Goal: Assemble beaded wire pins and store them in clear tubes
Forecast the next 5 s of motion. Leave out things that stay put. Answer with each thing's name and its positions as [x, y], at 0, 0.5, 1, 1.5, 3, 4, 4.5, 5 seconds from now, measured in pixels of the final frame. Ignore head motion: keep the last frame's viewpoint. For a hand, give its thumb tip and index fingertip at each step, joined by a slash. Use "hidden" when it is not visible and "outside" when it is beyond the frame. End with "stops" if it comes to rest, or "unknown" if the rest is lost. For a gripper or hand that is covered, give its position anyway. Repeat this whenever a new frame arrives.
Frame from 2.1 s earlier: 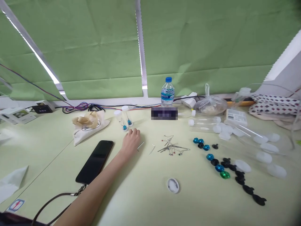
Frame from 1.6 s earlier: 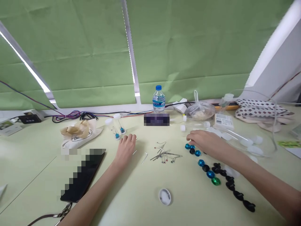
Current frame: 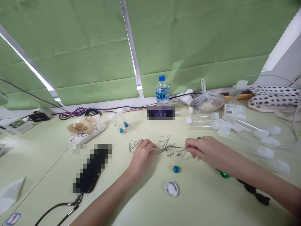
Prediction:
blue metallic bead: [176, 169] [176, 169] [176, 169] [176, 169] [176, 169] [168, 160] stops
bent metal rod: [179, 161] [190, 163] [188, 168] stops
left hand: [154, 150]/[158, 149] [159, 152]/[160, 153] [150, 150]/[153, 150] [143, 151]/[146, 153] [160, 161]/[163, 161] [170, 165]/[171, 162] [172, 165]/[174, 165] [172, 165]/[174, 165]
right hand: [192, 147]/[194, 156] [199, 156]/[204, 163] [197, 162]/[200, 169] [192, 152]/[195, 160] [180, 144]/[176, 148] [181, 146]/[184, 155] stops

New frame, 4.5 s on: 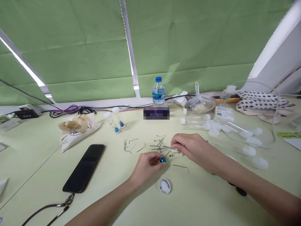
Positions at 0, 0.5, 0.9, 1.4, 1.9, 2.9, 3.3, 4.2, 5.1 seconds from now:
bent metal rod: [181, 166] [181, 166] [181, 166] [181, 166] [181, 166] hidden hidden [166, 182] [164, 181]
red-tipped wire pin: hidden hidden [169, 153] [163, 159] [162, 166] stops
left hand: [166, 163]/[168, 163] [166, 163]/[167, 162] [164, 163]/[166, 161] [164, 168]/[166, 164] [166, 168]/[169, 164] [139, 148]/[141, 151] [143, 159]/[148, 160] [166, 192]/[167, 181] [165, 192]/[166, 181]
right hand: [174, 143]/[178, 151] [174, 142]/[178, 151] [174, 144]/[179, 152] [170, 153]/[172, 163] [177, 154]/[179, 160] [189, 154]/[191, 161] unknown

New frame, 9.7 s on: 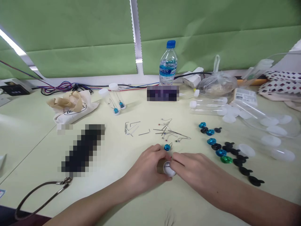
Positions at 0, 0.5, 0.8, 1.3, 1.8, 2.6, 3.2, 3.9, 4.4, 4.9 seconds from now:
left hand: [171, 178]/[170, 167] [171, 178]/[170, 167] [173, 180]/[169, 166] [160, 176]/[160, 157] [166, 178]/[170, 161] [168, 178]/[170, 163] [168, 178]/[170, 163] [168, 178]/[170, 162] [169, 178]/[170, 163] [169, 176]/[167, 162]
right hand: [183, 176]/[177, 177] [186, 175]/[176, 177] [187, 174]/[179, 176] [184, 161]/[184, 171] [189, 175]/[180, 177] [188, 172]/[182, 176] [190, 171]/[182, 175] [191, 173]/[181, 176] [192, 173]/[181, 175] [187, 169]/[179, 173]

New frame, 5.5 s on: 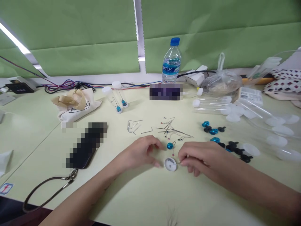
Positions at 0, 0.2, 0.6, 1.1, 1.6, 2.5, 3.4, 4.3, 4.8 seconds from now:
blue metallic bead: [170, 146] [170, 146] [170, 144] [170, 146] [169, 147] [171, 149] [170, 150] stops
bent metal rod: [178, 162] [180, 152] [186, 146] [178, 149] [177, 150] [179, 151] [179, 152] [180, 153] [177, 153]
red-tipped wire pin: [174, 150] [174, 150] [173, 148] [168, 139] [169, 140] [169, 140] [167, 142] [166, 143] [166, 144]
left hand: [162, 166]/[165, 151] [164, 150]/[166, 142] [174, 149]/[175, 146] [174, 151]/[172, 146] [174, 153]/[172, 147] [174, 154]/[173, 148] [174, 153]/[174, 150] [175, 156]/[173, 154] [174, 155]/[177, 153]
right hand: [186, 157]/[185, 168] [187, 150]/[188, 159] [189, 149]/[188, 152] [187, 152]/[184, 156] [186, 154]/[183, 158] [193, 157]/[183, 156] [188, 155]/[182, 158] [199, 169]/[183, 164] [181, 152]/[186, 162]

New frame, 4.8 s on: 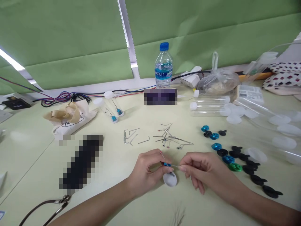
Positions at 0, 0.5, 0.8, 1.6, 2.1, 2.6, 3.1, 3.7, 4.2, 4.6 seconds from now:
blue metallic bead: [166, 164] [168, 162] [167, 164] [163, 158] [164, 155] [165, 158] [166, 160] [166, 162] [166, 162] [165, 160]
bent metal rod: [175, 166] [175, 163] [175, 164] [173, 161] [175, 158] [174, 162] [174, 163] [174, 165] [175, 164] [172, 162]
red-tipped wire pin: [163, 156] [171, 153] [173, 154] [162, 149] [164, 147] [165, 150] [167, 152] [164, 152] [168, 152] [166, 150]
left hand: [172, 169]/[175, 167] [174, 168]/[173, 164] [175, 172]/[172, 167] [171, 166]/[165, 157] [168, 159]/[167, 154] [173, 166]/[167, 160] [174, 168]/[167, 164] [171, 168]/[167, 167] [172, 169]/[167, 166] [170, 168]/[165, 164]
right hand: [180, 165]/[185, 177] [178, 166]/[183, 173] [176, 163]/[179, 168] [178, 165]/[179, 170] [179, 163]/[179, 167] [180, 165]/[179, 172] [182, 167]/[178, 171] [177, 164]/[181, 174] [192, 179]/[177, 173] [188, 173]/[177, 169]

